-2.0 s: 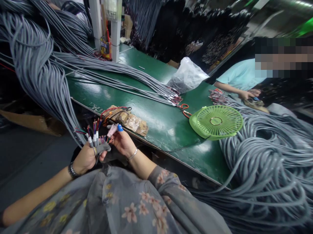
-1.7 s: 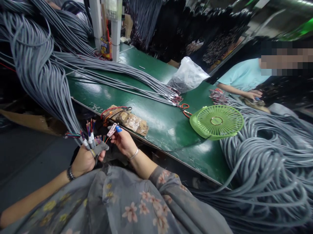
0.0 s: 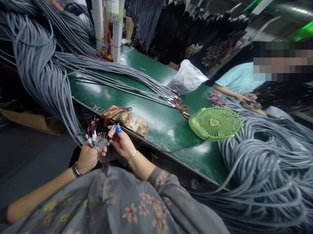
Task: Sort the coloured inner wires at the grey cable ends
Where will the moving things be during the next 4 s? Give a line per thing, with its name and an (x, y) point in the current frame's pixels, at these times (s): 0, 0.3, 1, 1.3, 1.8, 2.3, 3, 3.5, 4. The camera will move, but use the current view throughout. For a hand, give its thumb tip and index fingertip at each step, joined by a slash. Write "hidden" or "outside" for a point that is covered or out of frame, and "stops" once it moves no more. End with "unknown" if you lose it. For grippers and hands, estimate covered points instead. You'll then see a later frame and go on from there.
bunch of grey cables with coloured wire ends: (92, 141) (89, 143) (95, 145) (92, 145) (96, 144) (86, 138) (90, 138) (86, 140) (90, 149)
left hand: (111, 142)/(105, 143) (108, 145)/(103, 147) (110, 150)/(104, 153) (109, 148)/(104, 150) (110, 151)/(104, 153) (105, 142)/(100, 142) (109, 142)/(103, 142) (107, 144)/(103, 145) (105, 154)/(104, 158)
right hand: (114, 123)/(111, 131) (112, 125)/(112, 132) (103, 144)/(108, 143) (103, 143)/(108, 144) (102, 142)/(108, 143) (115, 123)/(111, 131) (119, 122)/(114, 131) (122, 137)/(120, 142) (111, 157)/(113, 161)

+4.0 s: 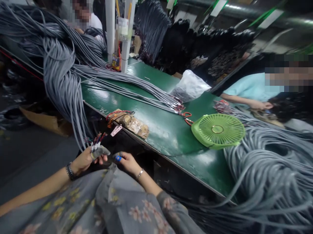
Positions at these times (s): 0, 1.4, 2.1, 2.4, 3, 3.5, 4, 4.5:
bunch of grey cables with coloured wire ends: (94, 147) (68, 139) (71, 145) (77, 148) (98, 150) (100, 150) (96, 148) (105, 150)
single grey cable with coloured wire ends: hidden (122, 149) (126, 148) (124, 153) (110, 151) (108, 152) (106, 152) (112, 153)
left hand: (108, 152)/(107, 157) (87, 139)/(88, 146) (93, 149)/(91, 154) (97, 148)/(101, 147) (114, 155)/(111, 158) (111, 160)/(109, 163) (113, 153)/(107, 157) (118, 157)/(112, 161)
right hand: (113, 158)/(115, 162) (122, 144)/(121, 146) (129, 148)/(125, 146) (131, 151)/(125, 150) (110, 151)/(112, 144) (106, 152)/(109, 146) (108, 148)/(110, 148) (110, 150)/(114, 151)

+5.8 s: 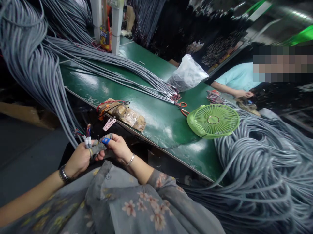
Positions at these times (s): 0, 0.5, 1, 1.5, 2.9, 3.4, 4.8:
bunch of grey cables with coloured wire ends: (88, 142) (88, 143) (88, 142) (86, 142) (77, 138) (81, 138) (82, 142)
single grey cable with coloured wire ends: (100, 144) (99, 145) (100, 145) (100, 145) (95, 140) (98, 140) (97, 143)
left hand: (106, 148)/(102, 152) (106, 151)/(102, 152) (103, 149)/(101, 152) (107, 148)/(98, 153) (99, 142)/(93, 144) (101, 142)/(96, 145) (104, 147)/(97, 152)
right hand: (100, 138)/(103, 141) (95, 140)/(101, 143) (96, 143)/(102, 142) (96, 142)/(104, 143) (99, 145)/(105, 146) (97, 137)/(104, 139) (97, 137)/(102, 139)

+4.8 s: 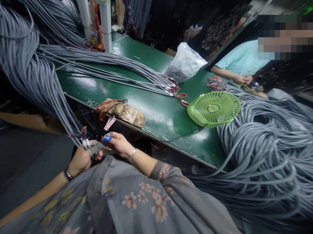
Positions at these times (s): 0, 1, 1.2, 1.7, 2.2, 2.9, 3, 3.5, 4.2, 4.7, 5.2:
bunch of grey cables with coloured wire ends: (86, 144) (86, 142) (86, 142) (84, 141) (89, 132) (92, 132) (90, 135) (86, 132) (86, 137) (86, 133) (86, 138)
left hand: (107, 146)/(101, 151) (105, 145)/(100, 148) (106, 146)/(101, 148) (102, 145)/(99, 147) (105, 141)/(101, 145) (107, 140)/(102, 145) (108, 143)/(101, 147) (108, 138)/(102, 142) (107, 141)/(102, 145) (108, 137)/(103, 140) (108, 140)/(102, 143)
right hand: (99, 137)/(105, 139) (101, 142)/(105, 134) (100, 141)/(106, 135) (110, 131)/(114, 129) (108, 115)/(105, 125) (112, 113)/(107, 126) (110, 116)/(107, 125) (110, 115)/(108, 125) (111, 115)/(107, 124) (110, 114)/(106, 122) (113, 114)/(107, 123)

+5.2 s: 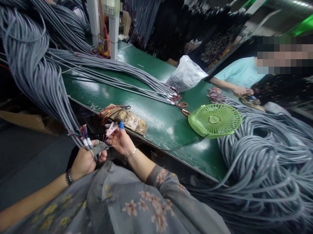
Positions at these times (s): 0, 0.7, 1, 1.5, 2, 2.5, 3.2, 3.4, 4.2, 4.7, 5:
bunch of grey cables with coloured wire ends: (87, 142) (86, 138) (87, 140) (84, 139) (83, 142) (83, 138) (86, 147) (95, 149) (95, 147) (83, 145) (88, 149)
left hand: (109, 146)/(103, 149) (107, 142)/(102, 144) (108, 144)/(102, 147) (105, 141)/(101, 144) (105, 144)/(100, 146) (104, 140)/(100, 142) (105, 148)/(101, 152) (111, 155)/(106, 159) (112, 155)/(102, 156) (105, 149)/(101, 150) (106, 153)/(100, 155)
right hand: (116, 118)/(108, 128) (113, 119)/(108, 125) (115, 119)/(109, 128) (112, 121)/(108, 129) (115, 119)/(108, 128) (111, 123)/(110, 130) (106, 140)/(109, 144) (101, 147)/(107, 146) (103, 148)/(110, 146) (107, 140)/(108, 143) (94, 147)/(103, 145)

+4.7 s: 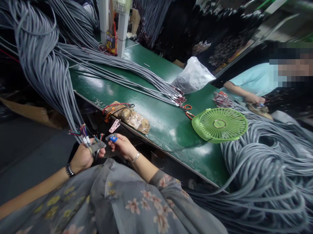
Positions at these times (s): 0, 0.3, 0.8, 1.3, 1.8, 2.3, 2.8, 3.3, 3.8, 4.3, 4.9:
bunch of grey cables with coloured wire ends: (86, 140) (91, 143) (90, 141) (84, 139) (91, 133) (94, 132) (90, 135) (91, 132) (91, 134) stops
left hand: (107, 145)/(103, 146) (108, 149)/(101, 150) (109, 145)/(102, 146) (106, 143)/(101, 145) (108, 139)/(106, 142) (110, 138)/(108, 143) (110, 140)/(106, 143) (111, 139)/(106, 141) (111, 140)/(107, 144) (111, 139)/(105, 141) (112, 141)/(106, 143)
right hand: (109, 137)/(110, 139) (96, 142)/(105, 141) (102, 139)/(108, 142) (114, 129)/(115, 137) (115, 121)/(112, 130) (116, 116)/(110, 124) (116, 117)/(111, 127) (117, 115)/(109, 123) (118, 115)/(112, 125) (114, 119)/(112, 127) (117, 116)/(110, 126)

